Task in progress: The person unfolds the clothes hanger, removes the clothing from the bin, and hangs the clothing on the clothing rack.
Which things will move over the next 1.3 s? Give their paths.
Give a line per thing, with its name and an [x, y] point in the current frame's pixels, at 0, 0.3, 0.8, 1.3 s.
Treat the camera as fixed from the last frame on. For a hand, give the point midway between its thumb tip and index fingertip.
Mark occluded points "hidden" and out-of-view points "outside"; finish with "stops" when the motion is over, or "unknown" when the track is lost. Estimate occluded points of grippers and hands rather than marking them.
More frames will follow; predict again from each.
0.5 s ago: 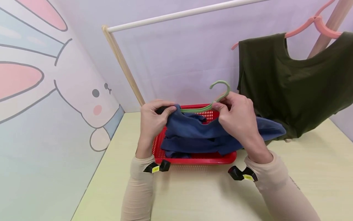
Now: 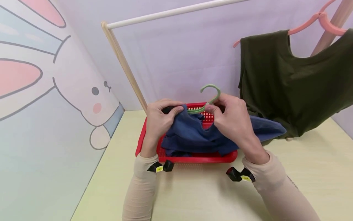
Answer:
left hand: [184, 106] [187, 106] [185, 106] [174, 109]

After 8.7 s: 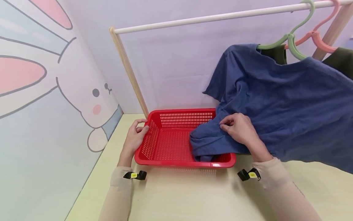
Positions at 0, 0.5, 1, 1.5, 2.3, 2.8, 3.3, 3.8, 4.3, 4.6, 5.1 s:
blue T-shirt: [281, 103] [282, 101] [277, 101] [278, 99] [278, 99] [278, 99] [283, 100] [284, 100] [283, 88] [281, 86] [276, 99]
right hand: [222, 126] [239, 108] [282, 95] [283, 90] [244, 106] [228, 126] [227, 133] [232, 131] [267, 102] [279, 98] [286, 95]

